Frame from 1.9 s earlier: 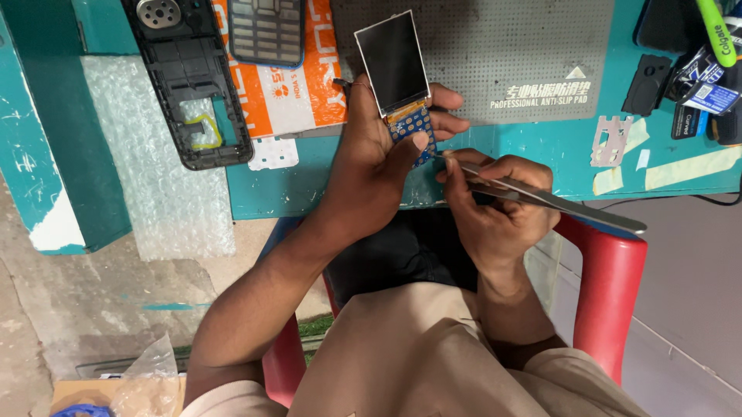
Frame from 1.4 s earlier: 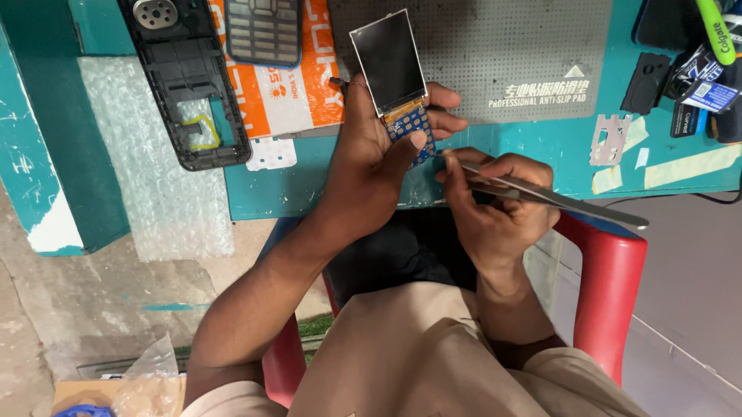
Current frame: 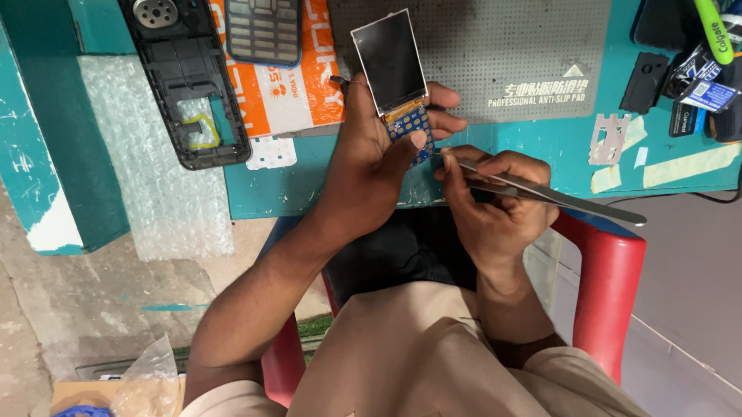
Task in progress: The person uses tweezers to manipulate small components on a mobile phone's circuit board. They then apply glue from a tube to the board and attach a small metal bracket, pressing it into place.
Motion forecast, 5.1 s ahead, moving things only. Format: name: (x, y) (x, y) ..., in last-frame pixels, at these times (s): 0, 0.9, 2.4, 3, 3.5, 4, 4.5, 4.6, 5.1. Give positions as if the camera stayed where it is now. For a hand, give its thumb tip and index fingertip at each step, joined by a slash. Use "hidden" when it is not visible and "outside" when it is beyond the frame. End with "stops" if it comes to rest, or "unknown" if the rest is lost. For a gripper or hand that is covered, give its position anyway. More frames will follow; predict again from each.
long metal tweezers: (543, 191) (545, 190) (543, 187) (537, 192) (533, 191) (532, 192) (562, 167) (598, 158) (596, 71)
left hand: (425, 130)/(405, 81) (425, 129)/(405, 79) (426, 129)/(406, 79) (427, 132)/(409, 85) (424, 132)/(409, 78) (426, 132)/(411, 82) (423, 133)/(407, 81) (423, 132)/(405, 84) (404, 127)/(415, 82)
right hand: (449, 156)/(490, 159) (452, 155)/(491, 156) (449, 155)/(486, 156) (446, 158)/(486, 159) (445, 159)/(482, 160) (445, 160)/(480, 162) (471, 156)/(518, 134) (503, 156)/(550, 121) (566, 121)/(622, 101)

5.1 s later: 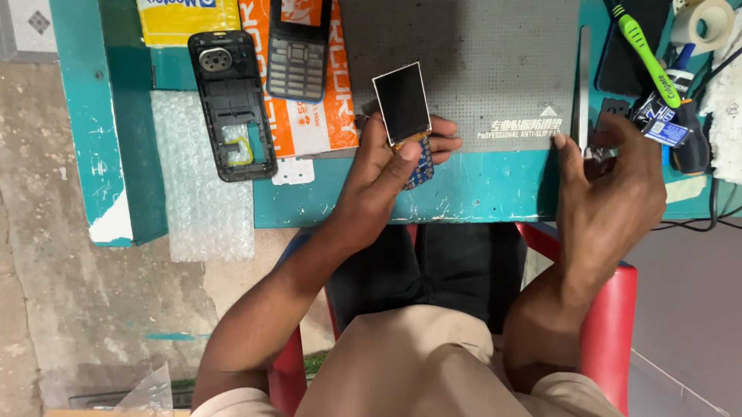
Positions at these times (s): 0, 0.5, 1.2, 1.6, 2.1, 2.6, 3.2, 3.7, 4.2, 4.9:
phone circuit board with screen: (406, 122) (403, 126) (416, 134) (417, 136) (409, 132) (414, 126) (410, 125) (411, 127) (411, 128) (415, 132)
small metal bracket plate: (594, 166) (594, 166) (594, 166) (594, 166) (594, 166) (602, 171) (643, 194) (486, 160) (496, 246) (496, 246)
glue tube with blue cap: (665, 109) (665, 109) (665, 109) (665, 109) (665, 109) (665, 109) (665, 109) (665, 109) (667, 107) (662, 159)
left hand: (412, 145)/(421, 108) (377, 144)/(416, 118) (395, 152)/(426, 118) (412, 155)/(430, 124) (403, 141)/(420, 121) (406, 137)/(421, 117) (403, 135)/(421, 115) (409, 146)/(423, 114) (410, 146)/(423, 118) (412, 148)/(426, 119)
right hand: (556, 142)/(605, 124) (400, 185)/(446, 136) (412, 186)/(448, 130) (411, 190)/(432, 138) (546, 168)/(582, 150) (567, 185)/(606, 161) (615, 187)/(653, 184) (491, 182)/(509, 163) (640, 158)/(667, 132) (623, 216)/(647, 192)

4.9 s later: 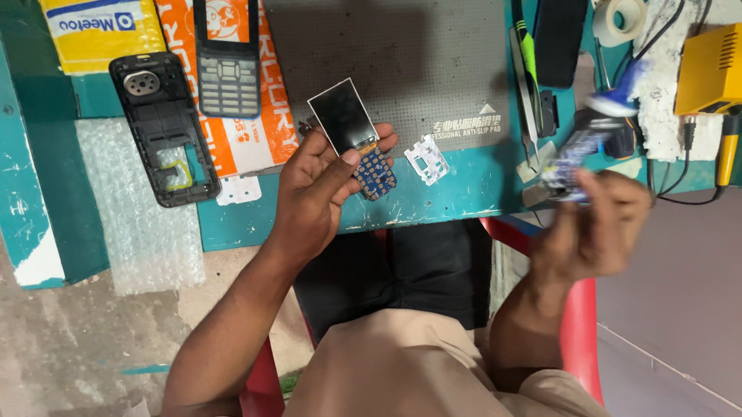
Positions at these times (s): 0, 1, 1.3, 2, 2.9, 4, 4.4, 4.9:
phone circuit board with screen: (354, 137) (384, 203) (378, 220) (366, 198) (307, 122) stops
glue tube with blue cap: (589, 139) (477, 176) (466, 189) (457, 170) (450, 115) (463, 126) (475, 144) (450, 164)
left hand: (352, 152)/(365, 123) (380, 210)/(391, 189) (373, 223)/(385, 197) (362, 201)/(370, 177) (299, 120)/(317, 96) stops
right hand: (564, 196)/(579, 171) (490, 218)/(491, 198) (481, 228)/(487, 214) (465, 207)/(466, 192) (455, 139)/(464, 120) (475, 122)/(494, 70) (479, 109)/(490, 67) (454, 127)/(455, 87)

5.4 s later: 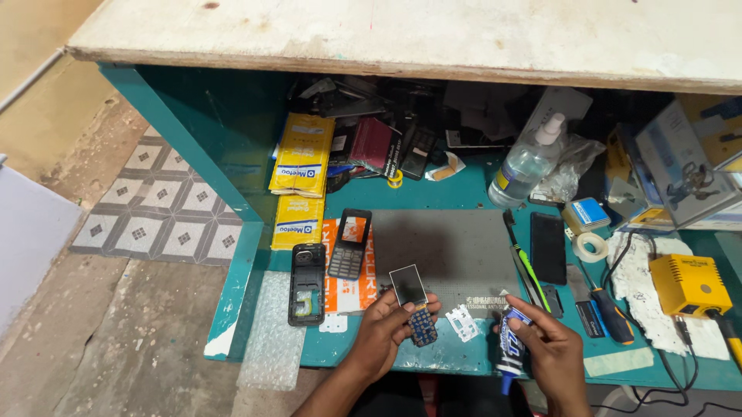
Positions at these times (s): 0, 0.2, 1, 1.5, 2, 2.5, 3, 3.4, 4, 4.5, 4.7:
phone circuit board with screen: (413, 303) (413, 304) (412, 301) (413, 301) (412, 301) (411, 303) (405, 306) (404, 306) (395, 309) (399, 301) (401, 302)
glue tube with blue cap: (511, 346) (512, 345) (510, 334) (511, 329) (454, 306) (456, 314) (456, 323) (452, 327) (448, 324) (445, 326) (455, 319)
left hand: (411, 304)/(421, 291) (411, 304)/(421, 290) (410, 301)/(421, 290) (414, 305)/(423, 292) (427, 320)/(424, 295) (428, 323)/(422, 298) (426, 318)/(420, 305) (425, 323)/(419, 302) (423, 318)/(411, 298) stops
right hand: (509, 321)/(513, 297) (518, 323)/(513, 307) (518, 319)/(506, 305) (524, 319)/(523, 304) (476, 311)/(482, 289) (468, 320)/(482, 299) (459, 331)/(467, 309) (458, 329)/(455, 317) (453, 337)/(460, 319) (451, 336)/(450, 315) (451, 323)/(455, 304)

